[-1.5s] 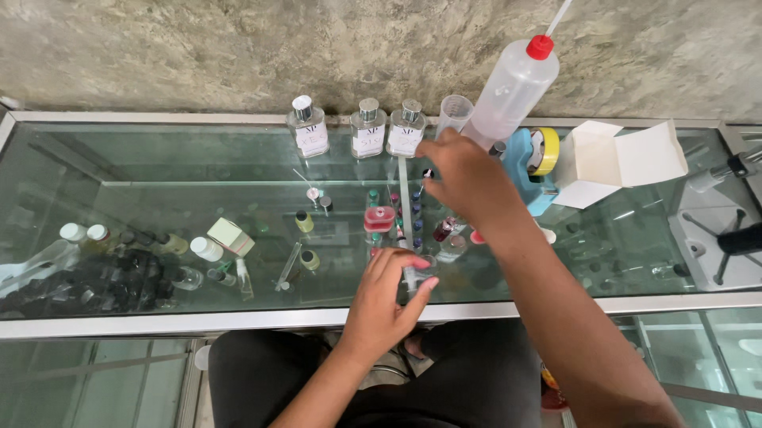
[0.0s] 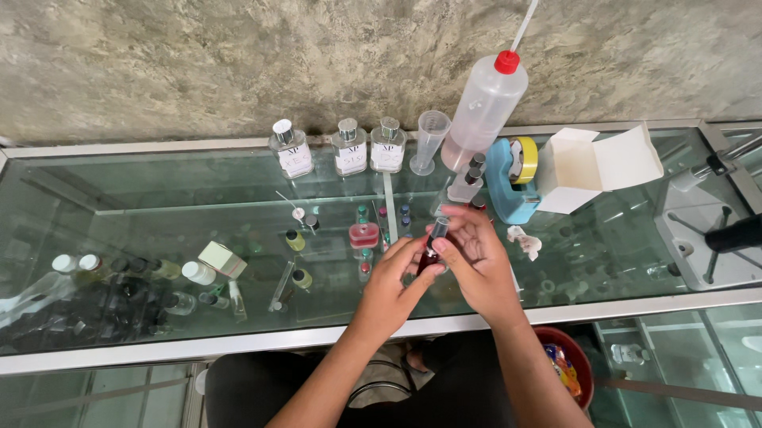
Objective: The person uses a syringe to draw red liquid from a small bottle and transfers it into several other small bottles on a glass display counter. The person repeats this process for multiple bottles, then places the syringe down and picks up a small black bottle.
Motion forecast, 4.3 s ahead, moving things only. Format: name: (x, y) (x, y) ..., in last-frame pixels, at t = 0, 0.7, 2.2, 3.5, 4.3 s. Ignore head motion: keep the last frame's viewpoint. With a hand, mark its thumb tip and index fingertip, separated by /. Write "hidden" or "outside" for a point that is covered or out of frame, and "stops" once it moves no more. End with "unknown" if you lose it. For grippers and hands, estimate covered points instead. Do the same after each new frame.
small glass bottle of dark red liquid: (430, 254) (428, 258) (422, 260) (437, 303) (445, 308)
black spray cap: (439, 228) (436, 238) (430, 242) (455, 258) (459, 263)
left hand: (436, 266)/(437, 240) (430, 268)/(437, 248) (428, 265)/(434, 240) (443, 290)/(465, 284) (440, 290)/(466, 299)
right hand: (440, 243)/(445, 217) (441, 246)/(440, 233) (439, 252)/(433, 233) (445, 264)/(409, 250) (468, 276)/(433, 273)

